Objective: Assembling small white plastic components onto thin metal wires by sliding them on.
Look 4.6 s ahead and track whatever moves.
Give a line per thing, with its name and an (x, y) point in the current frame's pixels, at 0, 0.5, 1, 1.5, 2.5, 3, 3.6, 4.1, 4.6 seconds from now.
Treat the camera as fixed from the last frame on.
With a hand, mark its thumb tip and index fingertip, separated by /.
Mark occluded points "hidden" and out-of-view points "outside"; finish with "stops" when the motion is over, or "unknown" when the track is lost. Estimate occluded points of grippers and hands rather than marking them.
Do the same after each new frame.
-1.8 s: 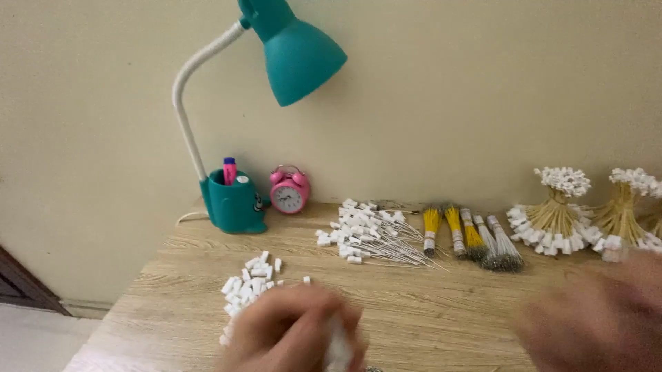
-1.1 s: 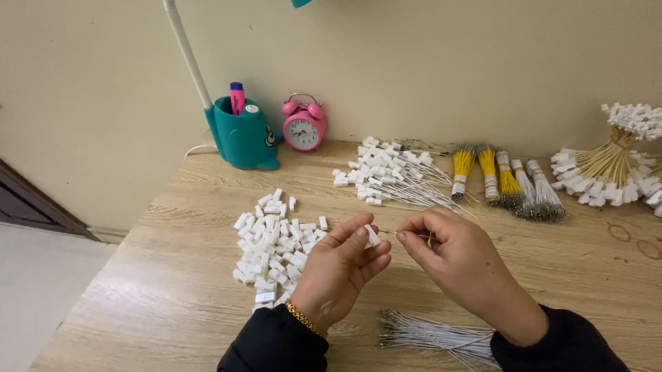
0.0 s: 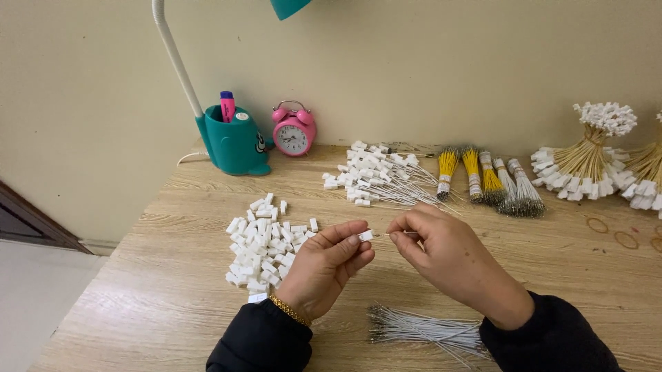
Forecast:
white plastic connector: (365, 236) (365, 236) (364, 235) (360, 234) (365, 237) (368, 239) (366, 239) (375, 218) (373, 212)
thin white wire: (405, 234) (381, 236) (381, 235) (379, 236) (383, 237) (384, 241) (376, 240) (392, 229) (385, 226)
left hand: (355, 239)/(364, 226) (356, 240)/(360, 230) (355, 238)/(359, 229) (348, 233)/(356, 227) (355, 240)/(358, 230) (359, 242)/(360, 233) (358, 242)/(361, 234) (341, 244)/(341, 229) (353, 267)/(345, 259)
right hand: (394, 235)/(395, 242) (387, 235)/(388, 244) (386, 236)/(386, 242) (390, 233)/(388, 237) (394, 235)/(396, 238) (390, 239)/(394, 245) (378, 239)/(386, 241) (397, 226)/(395, 222) (394, 332)/(409, 317)

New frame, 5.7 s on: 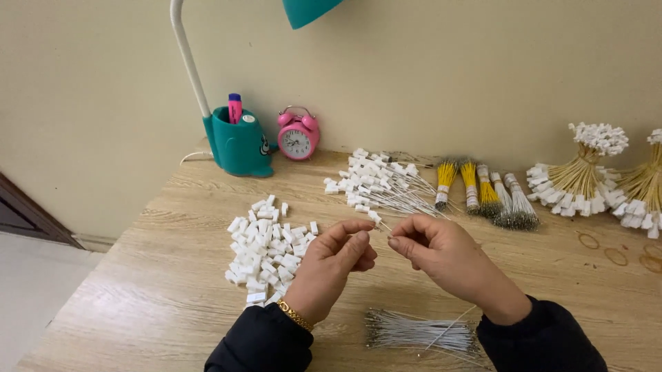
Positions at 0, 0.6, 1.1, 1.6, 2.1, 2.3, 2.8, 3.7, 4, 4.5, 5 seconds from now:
white plastic connector: hidden hidden (361, 239) (355, 231) (359, 233) (361, 233) (361, 236) (363, 238) (366, 239) (368, 240) (383, 227)
thin white wire: (391, 238) (381, 236) (384, 234) (401, 241) (404, 238) (404, 239) (405, 240) (402, 242) (400, 242) (389, 241) (404, 241)
left hand: (363, 235)/(374, 226) (363, 233)/(365, 239) (357, 236)/(362, 228) (352, 237)/(350, 225) (354, 239)/(348, 230) (357, 240)/(349, 231) (354, 238)/(350, 229) (357, 241)/(352, 232) (359, 244)/(354, 233) (357, 243)/(358, 234) (329, 233)/(336, 221)
right hand: (392, 240)/(390, 245) (389, 238)/(388, 244) (390, 238)/(390, 242) (386, 242)/(390, 255) (389, 239)/(395, 254) (390, 240)/(397, 255) (392, 241)/(396, 253) (387, 246)/(394, 254) (386, 247)/(391, 252) (383, 243)/(382, 247) (407, 220)/(400, 221)

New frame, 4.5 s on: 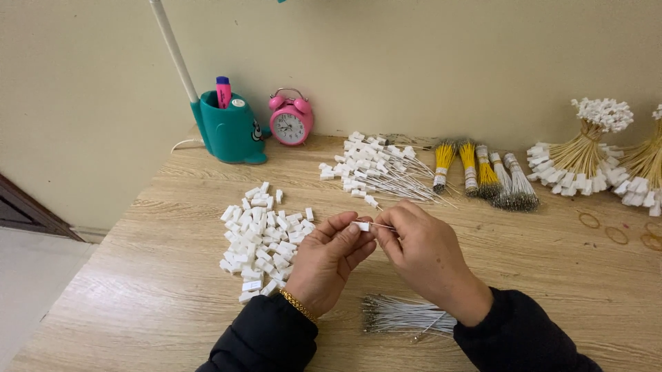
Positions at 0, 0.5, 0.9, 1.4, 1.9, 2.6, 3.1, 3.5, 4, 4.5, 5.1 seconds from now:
white plastic connector: (363, 225) (379, 212) stops
thin white wire: (385, 226) (404, 231) stops
white plastic connector: hidden hidden hidden (334, 247) (341, 237) (355, 221) (361, 222) (360, 221) (360, 221) (365, 227) (367, 227)
thin white wire: hidden hidden (411, 198) (415, 216) (372, 221) (374, 222) (379, 218) (405, 217) (377, 223) stops
left hand: (353, 228)/(354, 220) (324, 220)/(331, 207) (336, 251)/(334, 245) (334, 253)/(330, 246) (352, 220)/(353, 204) (356, 230)/(361, 202) (355, 228)/(360, 214) (353, 227)/(360, 214) (352, 227)/(358, 215) (357, 230)/(362, 219) (357, 230)/(361, 221)
right hand: (379, 229)/(378, 233) (404, 204)/(396, 205) (400, 202)/(399, 198) (395, 211)/(394, 212) (384, 220)/(375, 216) (380, 225)/(376, 224) (386, 220)/(380, 225) (390, 220)/(385, 229) (390, 221)/(394, 238) (388, 227)/(396, 242) (382, 227)/(389, 239)

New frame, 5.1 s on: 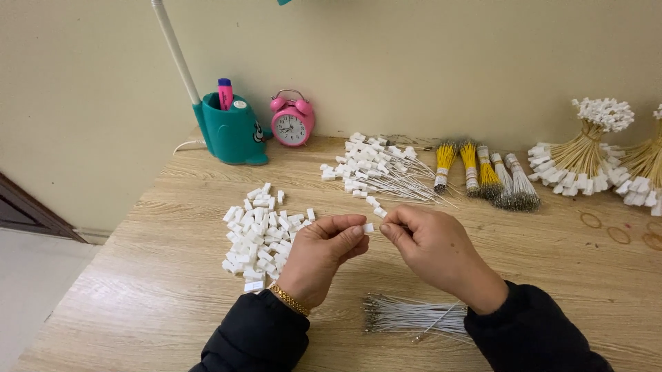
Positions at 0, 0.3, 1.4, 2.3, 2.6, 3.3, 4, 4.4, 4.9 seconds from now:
white plastic connector: (381, 212) (381, 212) (381, 212) (381, 212) (378, 195) (377, 205) stops
white plastic connector: (368, 227) (368, 228) (380, 221) (380, 221) (377, 200) (378, 211) stops
thin white wire: (378, 227) (376, 228) (408, 206) stops
thin white wire: hidden hidden hidden (388, 236) (391, 234) (401, 229) (397, 233) (395, 234) (396, 239)
left hand: (358, 230)/(362, 221) (359, 231)/(362, 223) (319, 219)/(324, 209) (316, 210)/(305, 211) (321, 213)/(314, 212) (366, 234)/(372, 223) (357, 225)/(373, 229) stops
right hand: (384, 227)/(390, 239) (381, 230)/(388, 244) (430, 351)/(426, 335) (386, 231)/(390, 238) (388, 211)/(391, 213) (404, 231)/(398, 233) (399, 236)/(399, 237) (394, 238)/(389, 234) (394, 241)/(391, 237)

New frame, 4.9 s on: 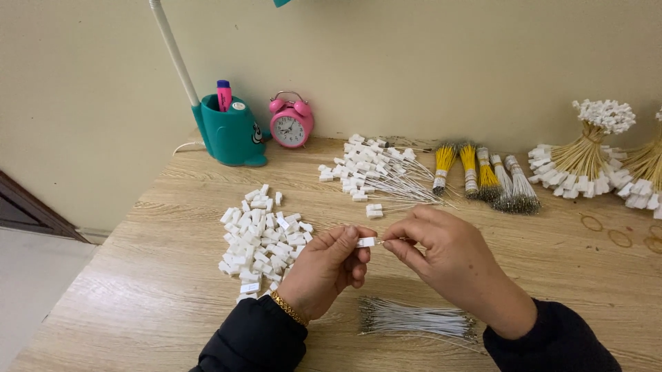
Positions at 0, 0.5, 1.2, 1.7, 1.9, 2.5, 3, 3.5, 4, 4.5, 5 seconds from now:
white plastic connector: (366, 242) (363, 239) (363, 233) (377, 222) stops
thin white wire: (383, 243) (381, 240) (378, 235) (403, 240) (403, 240) (403, 240) hidden hidden hidden hidden hidden
white plastic connector: hidden hidden hidden hidden (326, 257) (341, 247) (343, 223) (352, 246) (367, 241) (358, 225) (363, 232)
thin white wire: hidden hidden hidden hidden hidden hidden (393, 232) (389, 234) (383, 238) (378, 227) (385, 227)
white plastic connector: hidden hidden hidden hidden hidden hidden (343, 252) (353, 271) (362, 278) (344, 255) (346, 260)
left hand: (354, 229)/(371, 236) (351, 226)/(367, 234) (335, 215)/(346, 222) (333, 272)/(323, 247) (329, 270)/(316, 253) (335, 260)/(333, 245) (344, 228)/(350, 229) (345, 219)/(382, 234) (350, 221)/(382, 261) (351, 227)/(361, 216) (352, 227)/(364, 221)
right hand: (387, 244)/(385, 240) (390, 241)/(391, 245) (383, 239)/(381, 239) (394, 301)/(398, 285) (388, 322)/(407, 307) (397, 283)/(396, 286) (400, 235)/(388, 232) (372, 254)/(369, 235) (374, 249)/(367, 239) (387, 233)/(375, 224) (393, 232)/(384, 222)

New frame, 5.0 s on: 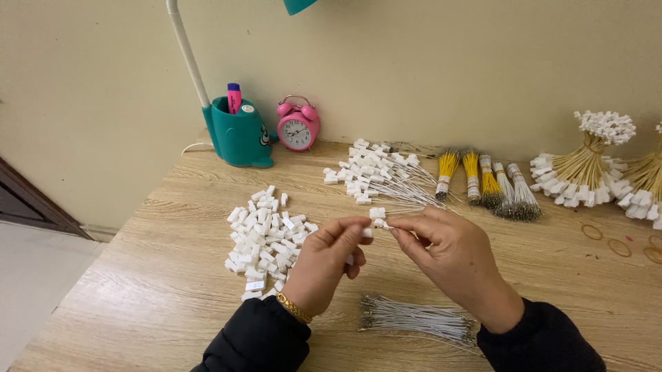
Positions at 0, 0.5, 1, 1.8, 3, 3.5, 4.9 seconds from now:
thin white wire: (389, 228) (380, 239) (393, 230) (401, 235) (402, 239) (402, 242) hidden
left hand: (357, 227)/(368, 222) (369, 234)/(372, 242) (354, 227)/(369, 222) (354, 227)/(365, 223) (364, 236)/(369, 233) (364, 238)/(369, 233) (375, 242)/(374, 224)
right hand: (397, 233)/(388, 224) (383, 241)/(381, 237) (399, 234)/(395, 239) (397, 238)/(396, 243) (389, 242)/(388, 247) (390, 244)/(388, 251) (382, 249)/(387, 255)

